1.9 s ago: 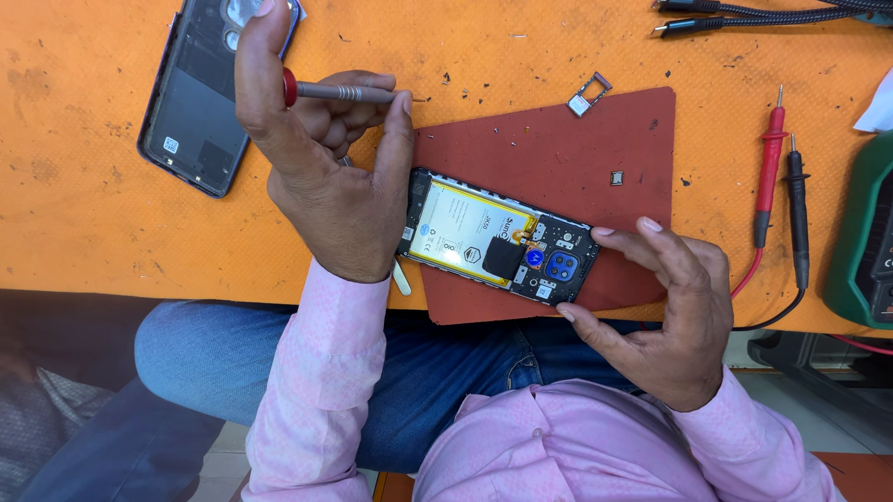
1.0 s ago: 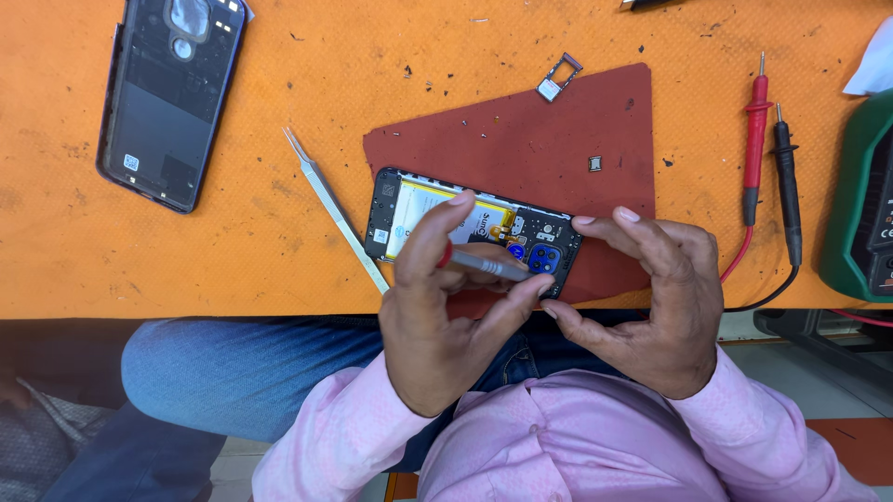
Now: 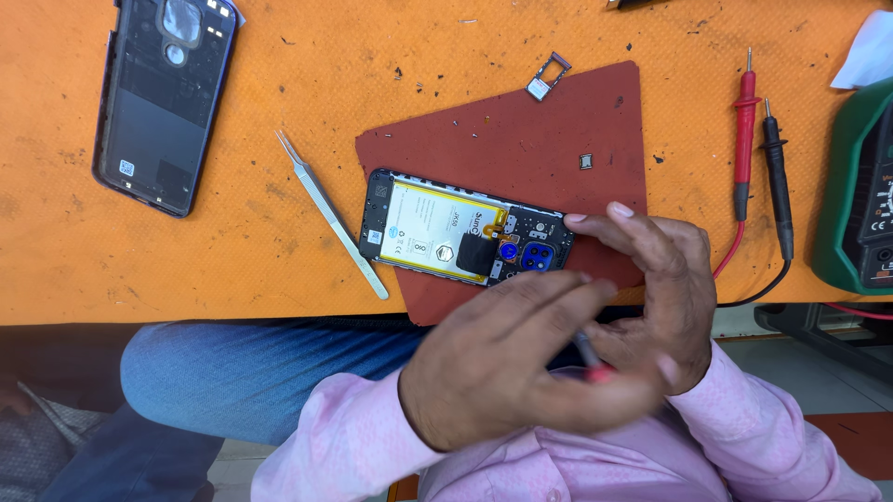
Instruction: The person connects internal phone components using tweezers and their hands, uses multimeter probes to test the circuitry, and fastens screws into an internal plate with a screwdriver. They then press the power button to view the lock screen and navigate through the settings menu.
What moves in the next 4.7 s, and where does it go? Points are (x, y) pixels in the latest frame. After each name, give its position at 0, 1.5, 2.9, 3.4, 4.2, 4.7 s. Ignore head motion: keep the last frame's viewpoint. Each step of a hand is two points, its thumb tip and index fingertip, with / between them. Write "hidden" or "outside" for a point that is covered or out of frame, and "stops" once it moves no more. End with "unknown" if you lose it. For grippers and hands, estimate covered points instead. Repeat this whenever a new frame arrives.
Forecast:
black smartphone: (467, 231) (465, 233) (529, 191) (497, 200) (490, 192) (501, 193)
red-capped precision screwdriver: (586, 349) (300, 195) (253, 202) stops
left hand: (596, 352)/(636, 367) (318, 235)/(288, 254) (473, 265)/(482, 208) (450, 216)/(486, 190) (451, 208)/(484, 179) (459, 215)/(487, 179)
right hand: (565, 291)/(616, 208) (536, 300)/(608, 196) (689, 279)/(548, 144) (600, 208)/(550, 181) (563, 215)/(547, 201) (582, 202)/(560, 191)

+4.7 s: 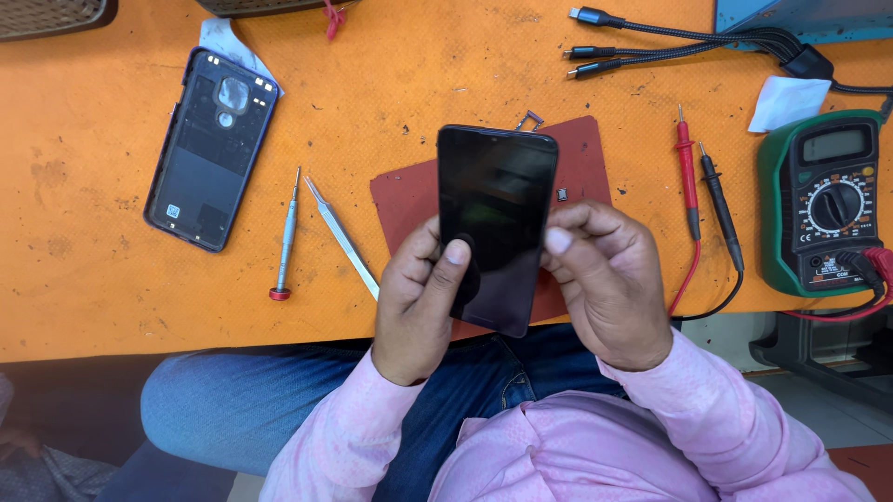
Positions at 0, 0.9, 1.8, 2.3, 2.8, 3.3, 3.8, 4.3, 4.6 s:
black smartphone: (494, 227) (515, 230) (527, 225) (532, 224) (651, 253) (667, 272) (662, 298) (636, 277) (631, 274)
SIM card tray: (529, 123) (529, 123) (529, 123) (529, 123) (529, 123) (529, 123) (542, 169) (558, 225) (559, 235)
left hand: (461, 245)/(482, 217) (514, 374)/(510, 313) (474, 322)/(480, 313) (512, 331)/(530, 324) (424, 266)/(424, 236) (517, 150)/(517, 102) (517, 150)/(534, 124) (552, 239)/(533, 208) (556, 247)/(527, 219)
right hand: (560, 232)/(542, 225) (616, 211)/(496, 224) (628, 210)/(492, 215) (632, 217)/(494, 214) (778, 263)/(631, 216) (785, 282)/(645, 249) (708, 269)/(630, 276) (703, 262)/(606, 260) (695, 266)/(603, 245)

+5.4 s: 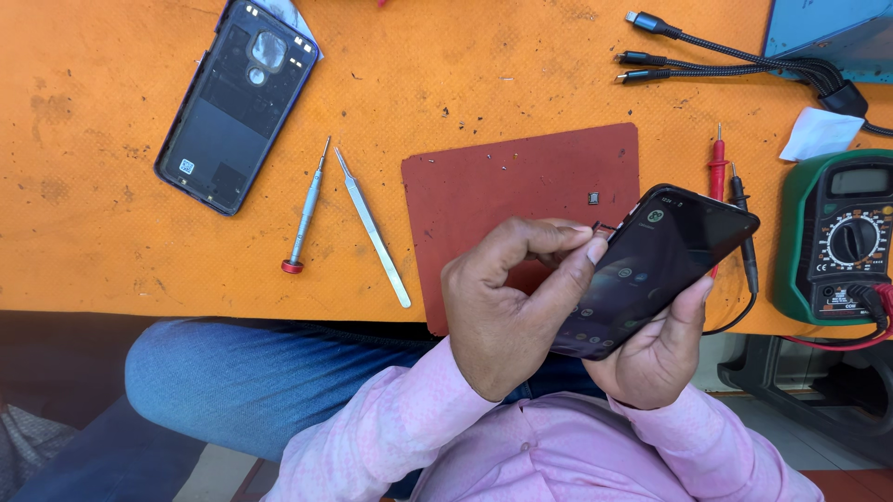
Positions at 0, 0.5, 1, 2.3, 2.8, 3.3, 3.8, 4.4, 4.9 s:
black smartphone: (652, 271) (640, 274) (598, 215) (577, 223) (562, 238) (551, 211) (552, 204) (548, 199) (543, 196)
left hand: (590, 250)/(578, 241) (582, 266)/(585, 244) (458, 245)/(449, 216) (478, 242)/(474, 232) (465, 252)/(464, 242) (461, 236)/(457, 227) (465, 231)/(463, 211) (472, 233)/(470, 205) (471, 238)/(471, 203)
right hand: (712, 283)/(635, 234) (702, 273)/(627, 232) (720, 220)/(558, 213) (683, 197)/(539, 203) (672, 211)/(530, 208) (655, 188)/(520, 180) (656, 182)/(519, 181) (654, 176)/(512, 184) (656, 170)/(508, 179)

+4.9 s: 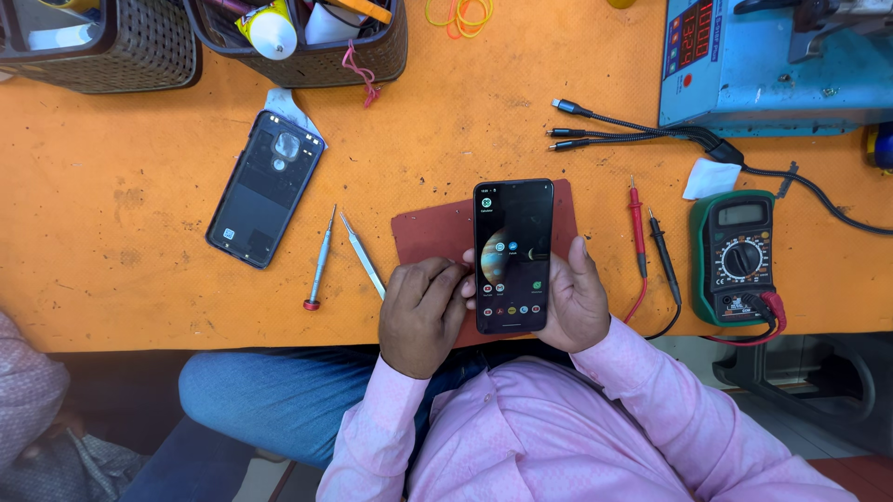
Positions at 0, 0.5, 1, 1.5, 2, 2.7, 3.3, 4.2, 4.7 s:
left hand: (463, 289)/(460, 265) (464, 297)/(463, 272) (466, 296)/(464, 274) (461, 289)/(445, 296) (574, 487)/(527, 478) outside/(542, 486) (547, 359)/(532, 315) (535, 375)/(505, 310) (531, 373)/(500, 307)
right hand: (589, 235)/(487, 245) (590, 236)/(487, 243) (589, 236)/(490, 240) (590, 238)/(493, 240) (602, 235)/(501, 236) (599, 236)/(497, 239) (598, 234)/(497, 237) stops

